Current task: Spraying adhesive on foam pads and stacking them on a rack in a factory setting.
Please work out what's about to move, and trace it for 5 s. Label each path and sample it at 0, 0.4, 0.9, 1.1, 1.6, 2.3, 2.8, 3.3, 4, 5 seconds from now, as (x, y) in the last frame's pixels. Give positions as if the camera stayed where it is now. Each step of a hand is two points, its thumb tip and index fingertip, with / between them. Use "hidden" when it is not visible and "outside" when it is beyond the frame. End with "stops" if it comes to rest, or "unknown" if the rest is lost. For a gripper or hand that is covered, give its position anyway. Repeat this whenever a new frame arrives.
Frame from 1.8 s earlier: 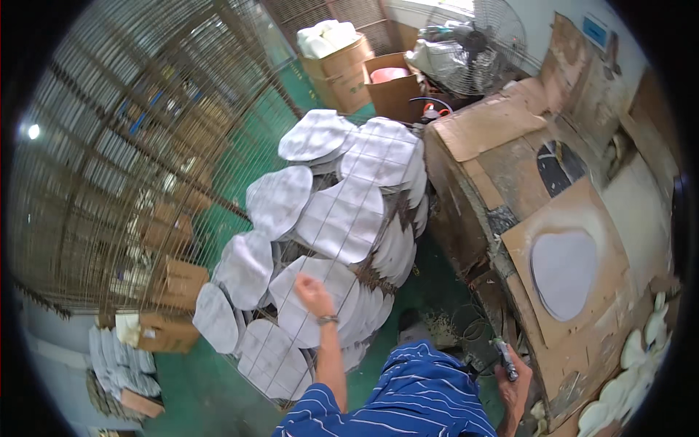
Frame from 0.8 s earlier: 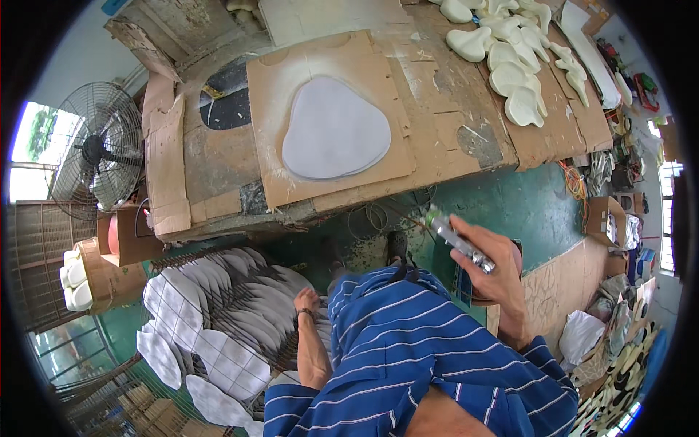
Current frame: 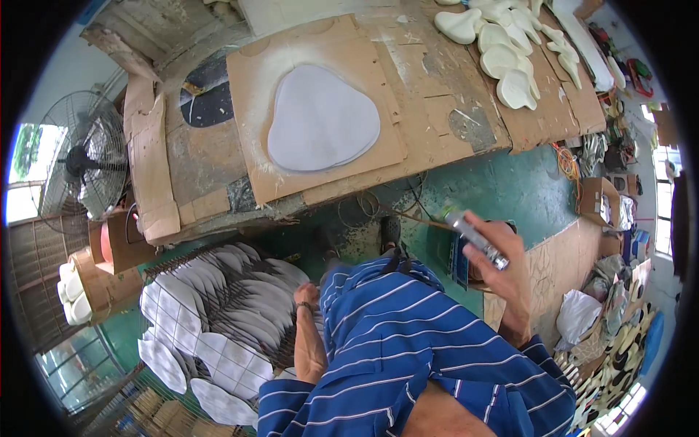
metal adhesive spray gun: (475, 239) (435, 206) (469, 216) (465, 223) (467, 234) (467, 253) (491, 260) (477, 253) (473, 234) (368, 283)
white saddle-shaped pad: (320, 121) (320, 121) (320, 121) (320, 121) (320, 121) (320, 121) (320, 121) (325, 114) (275, 45) outside
left hand: (309, 281)/(310, 278) (304, 272)/(303, 269) (309, 276)/(310, 274) (305, 268)/(304, 262) (308, 267)/(309, 264) (288, 183)/(282, 177) (290, 160)/(282, 153) (288, 161)/(280, 154) (219, 103)/(207, 67) outside
right hand: (468, 247)/(469, 211) (429, 221)/(429, 179) (463, 229)/(468, 190) (459, 236)/(464, 193) (460, 253)/(461, 210) (463, 273)/(464, 232) (484, 272)/(495, 233) (475, 269)/(479, 223) (469, 246)/(468, 212) (383, 285)/(346, 287)

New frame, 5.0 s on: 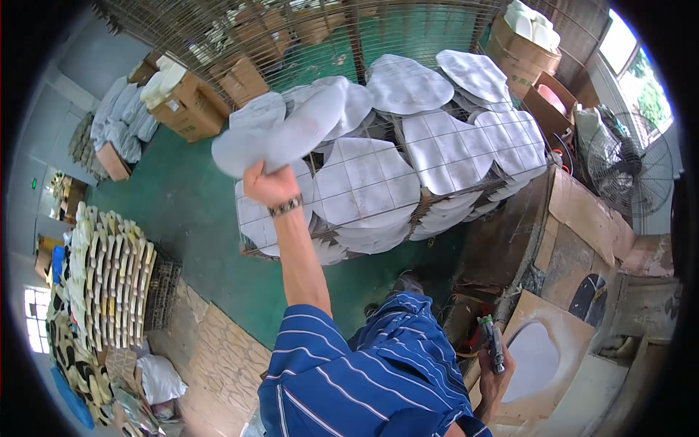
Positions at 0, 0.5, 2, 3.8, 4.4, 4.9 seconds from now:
metal adhesive spray gun: (493, 344) (487, 345) (483, 399) (478, 405) (464, 389) (447, 409)
white saddle-shaped pad: (284, 131) (274, 189) hidden hidden hidden hidden
left hand: (260, 167)/(249, 144) (281, 230)/(252, 225) (441, 242)/(442, 241) (446, 252)/(446, 252) (496, 286)/(501, 285) (516, 309)/(523, 306)
right hand: (485, 352)/(498, 329) (478, 352)/(492, 331) (475, 394)/(494, 405) (471, 398)/(491, 409) (456, 387)/(475, 397) (443, 402)/(454, 417)

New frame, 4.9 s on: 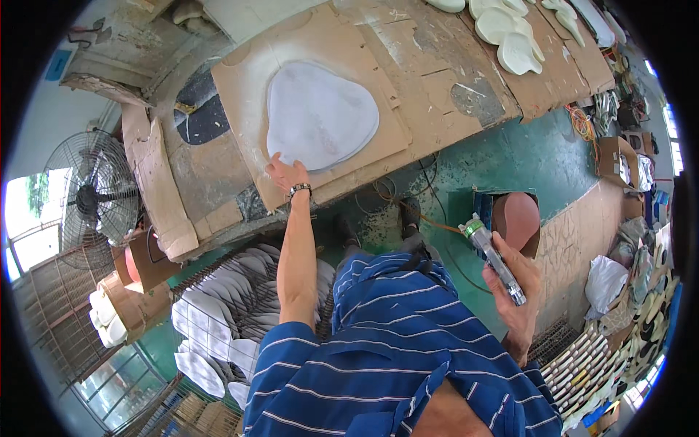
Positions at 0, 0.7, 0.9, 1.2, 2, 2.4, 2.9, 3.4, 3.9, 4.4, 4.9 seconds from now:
metal adhesive spray gun: (493, 259) (479, 250) (468, 246) (463, 243) (358, 287) (356, 295) (356, 290) (343, 285) (311, 302) (365, 262) (475, 216)
white saddle-shaped pad: (319, 116) (316, 99) (271, 85) (211, 188) (301, 424) (345, 390) (348, 393) (338, 399) stops
white saddle-shaped pad: hidden hidden hidden hidden outside outside outside outside (322, 432) outside hidden
left hand: (295, 162)/(284, 157) (279, 127)/(278, 124) (231, 121)/(226, 102) (214, 260)/(188, 225) (342, 432)/(327, 435) (389, 391)/(383, 390) (385, 380)/(386, 397) (321, 423)/(323, 427) (316, 426)/(321, 430) (282, 379)/(276, 388) (346, 277)/(344, 276)
right hand: (487, 272)/(497, 235) (474, 261)/(480, 226) (464, 260)/(464, 222) (465, 260)/(449, 231) (370, 290)/(337, 287) (366, 298)/(336, 295) (370, 294)/(337, 289) (353, 291)/(328, 282) (322, 304)/(297, 298) (377, 270)/(346, 254) (474, 232)/(470, 193)

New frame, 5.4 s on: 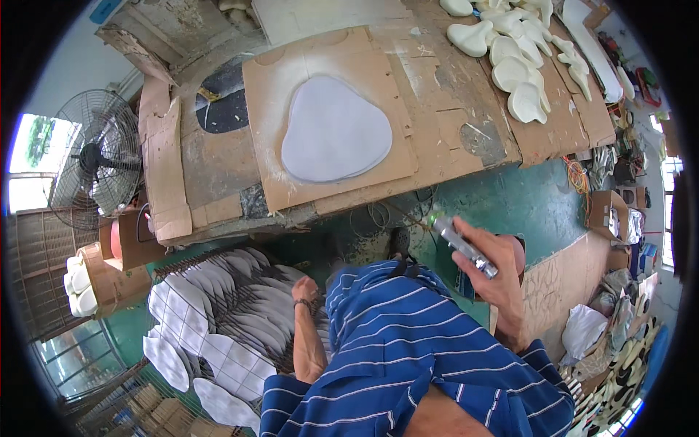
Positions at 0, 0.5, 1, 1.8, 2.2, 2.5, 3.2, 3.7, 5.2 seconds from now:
metal adhesive spray gun: (464, 246) (471, 249) (431, 236) (469, 254) (461, 273) (480, 281) (482, 290) (466, 284) (375, 213)
white saddle-shaped pad: (334, 132) (334, 132) (334, 132) (334, 132) (334, 132) (334, 132) (334, 132) (337, 131) (144, 349)
left hand: (308, 278)/(309, 275) (321, 291)/(322, 291) (309, 279)/(309, 277) (318, 280)/(318, 278) (316, 259)/(316, 257) (305, 218)/(303, 213) (302, 175)/(297, 168) (298, 167)/(298, 168) (150, 355)/(138, 352)
right hand: (458, 257)/(458, 217) (465, 261)/(466, 223) (428, 254)/(429, 213) (462, 264)/(468, 223) (461, 287)/(461, 245) (475, 296)/(484, 256) (478, 299)/(490, 263) (463, 299)/(471, 257) (380, 230)/(371, 216)

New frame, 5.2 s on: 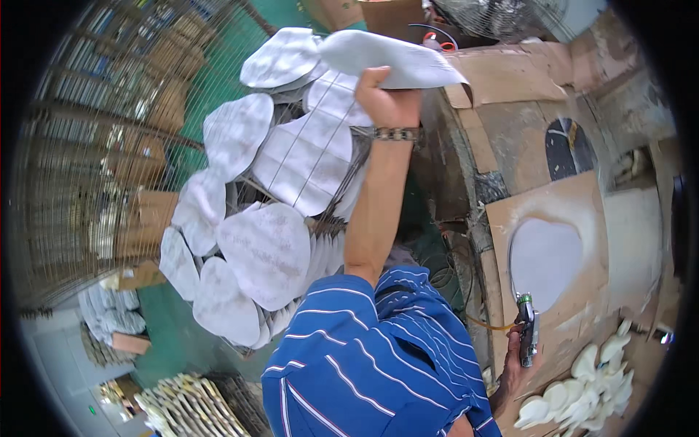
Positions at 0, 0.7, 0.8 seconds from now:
metal adhesive spray gun: (526, 329) (519, 313) (519, 315)
white saddle-shaped pad: (393, 62) (312, 152) (312, 152)
left hand: (387, 70)/(382, 49) (348, 190)/(362, 182) (357, 190)/(370, 182)
right hand: (516, 334)/(522, 324) (508, 324)/(523, 301) (509, 326)/(524, 304)

